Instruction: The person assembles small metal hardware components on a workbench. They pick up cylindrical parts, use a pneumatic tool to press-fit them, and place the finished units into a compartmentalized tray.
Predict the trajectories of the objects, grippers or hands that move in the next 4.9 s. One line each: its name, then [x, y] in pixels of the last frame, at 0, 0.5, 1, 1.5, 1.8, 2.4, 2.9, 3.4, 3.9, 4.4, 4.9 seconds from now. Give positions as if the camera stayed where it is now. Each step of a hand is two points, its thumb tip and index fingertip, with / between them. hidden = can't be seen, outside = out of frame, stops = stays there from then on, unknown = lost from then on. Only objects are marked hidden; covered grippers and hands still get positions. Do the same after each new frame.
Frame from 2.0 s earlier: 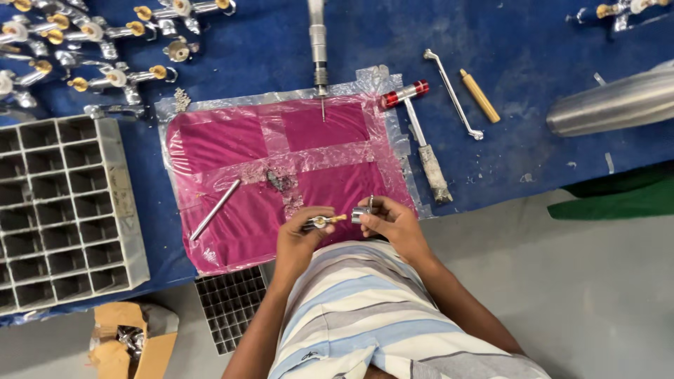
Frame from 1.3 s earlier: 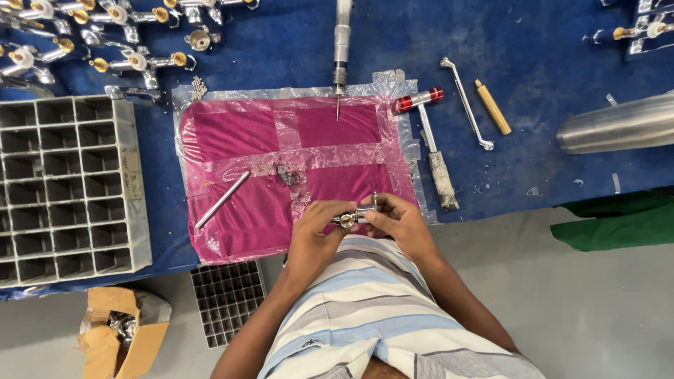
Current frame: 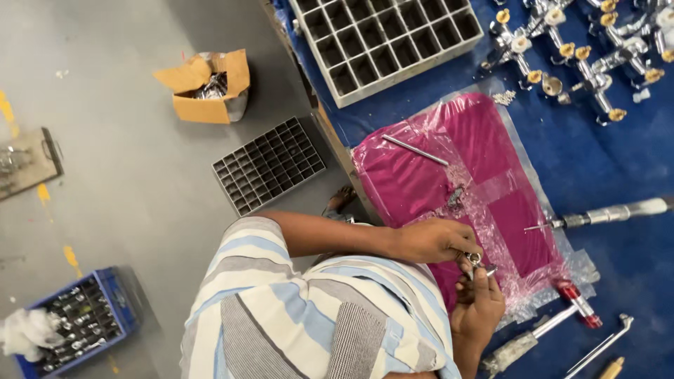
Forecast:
chrome valve body with brass stem: [473, 258] [474, 232] [493, 241] [472, 247] [470, 249] [429, 253] [412, 219] [419, 234] [426, 287] [424, 315] [415, 321]
chrome lever handle: [479, 274] [479, 249] [481, 256] [469, 251] [459, 257] [419, 265] [414, 231] [412, 246] [427, 290] [427, 317] [418, 323]
silver pneumatic screwdriver: [609, 214] [609, 214] [609, 214] [609, 214] [609, 214] [609, 214] [597, 232] outside outside outside outside
left hand: [460, 257]/[482, 254] [476, 228]/[488, 230] [494, 229]/[517, 246] [474, 264]/[483, 251] [467, 259]/[479, 252] [434, 254]/[440, 256] [418, 205]/[430, 217] [432, 221]/[433, 239] [448, 277]/[440, 294] [445, 303]/[438, 317] [436, 309]/[427, 323]
right hand: [483, 270]/[476, 263] [456, 242]/[483, 242] [454, 254]/[491, 257] [470, 277]/[535, 279] [540, 326]/[595, 336] [530, 251]/[553, 260] [607, 226]/[591, 222] outside outside [508, 363]/[506, 366] [493, 366]/[492, 369]

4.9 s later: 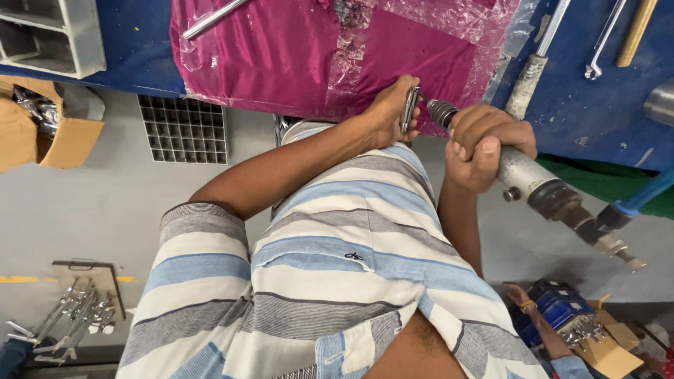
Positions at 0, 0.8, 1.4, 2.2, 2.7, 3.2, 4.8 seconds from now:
chrome valve body with brass stem: [406, 109] [409, 123] [371, 79] [402, 48] outside hidden hidden
chrome lever handle: [411, 108] [412, 124] [375, 83] [429, 50] outside hidden hidden
silver pneumatic screwdriver: [514, 166] [491, 175] [506, 139] outside outside outside hidden
left hand: [416, 80]/[418, 100] [417, 92]/[421, 111] [369, 49]/[385, 69] [395, 59]/[407, 43] outside [326, 83]/[314, 59] [249, 294]/[253, 287]
right hand: [488, 138]/[489, 137] [462, 131]/[466, 131] [500, 137]/[493, 134] [433, 58]/[424, 31] outside unknown

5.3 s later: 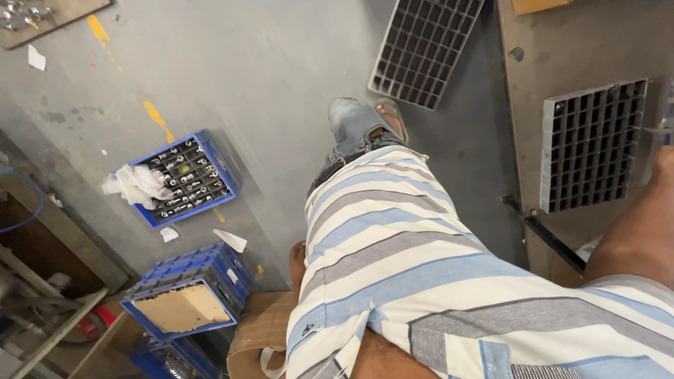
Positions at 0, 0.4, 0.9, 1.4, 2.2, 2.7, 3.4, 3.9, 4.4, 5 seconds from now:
left hand: [307, 237]/[308, 234] [238, 149]/[241, 151] [214, 37]/[223, 46] outside unknown

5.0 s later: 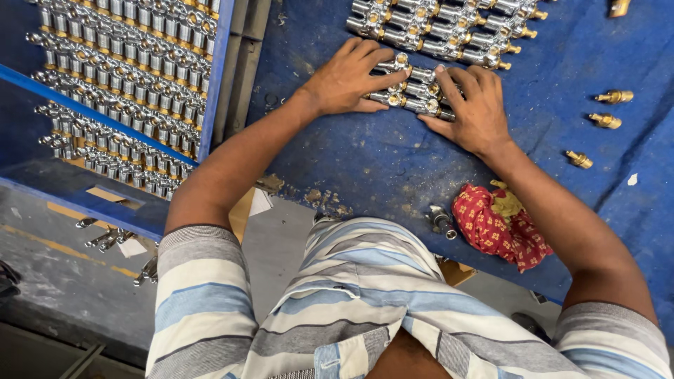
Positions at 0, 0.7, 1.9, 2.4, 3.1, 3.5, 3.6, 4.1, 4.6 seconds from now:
bunch of chrome valve bodies: [411, 88] [417, 213] outside outside outside outside outside outside outside
left hand: [383, 109]/[406, 74] [381, 229]/[390, 194] outside outside outside outside outside outside outside
right hand: [423, 119]/[437, 68] [436, 239]/[432, 191] outside outside outside outside outside outside outside

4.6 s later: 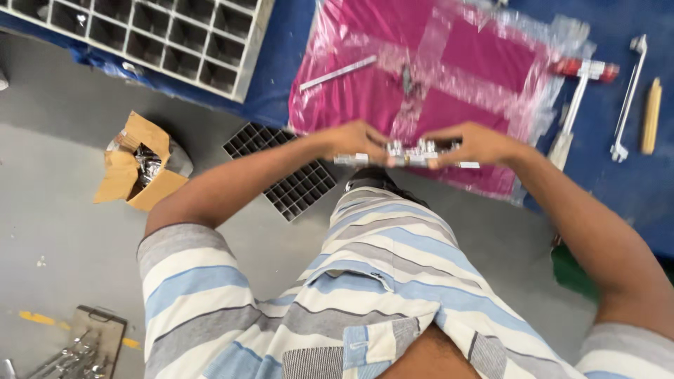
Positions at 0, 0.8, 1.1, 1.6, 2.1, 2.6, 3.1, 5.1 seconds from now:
bunch of chrome valve bodies: [405, 157] [378, 12] outside stops
large grey compartment tray: [158, 37] [158, 37] [158, 37] [158, 37] [158, 37] outside [165, 18] [129, 48]
left hand: [390, 164]/[392, 150] [354, 54]/[364, 10] [353, 73]/[337, 42] [427, 28]/outside [126, 40]/[95, 39] [209, 72]/[209, 82] [213, 174]/[219, 167] unknown
right hand: [431, 169]/[421, 137] [400, 49]/outside [495, 53]/[511, 30] [464, 91]/[467, 75] [288, 30]/[300, 12] [263, 16]/outside [307, 119]/[309, 105] [194, 152]/[191, 161]

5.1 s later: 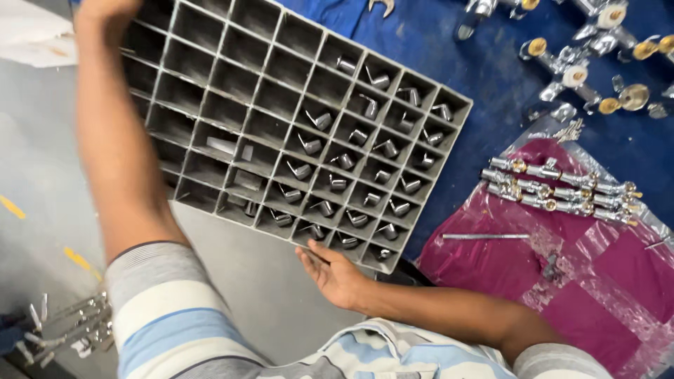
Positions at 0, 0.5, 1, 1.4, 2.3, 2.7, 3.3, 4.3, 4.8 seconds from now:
large grey compartment tray: [290, 126] [351, 161] [452, 219] stops
chrome lever handle: hidden hidden [458, 157] [479, 178] [578, 364] [574, 353] outside outside outside
chrome valve body with brass stem: hidden hidden hidden hidden [580, 196] [541, 313] outside [582, 367] outside
right hand: [315, 244]/[307, 248] [429, 231]/[445, 213] [451, 161]/[456, 155] [479, 187]/[487, 184] [568, 369]/[575, 358] [574, 361]/[575, 344] outside outside/[602, 365] outside

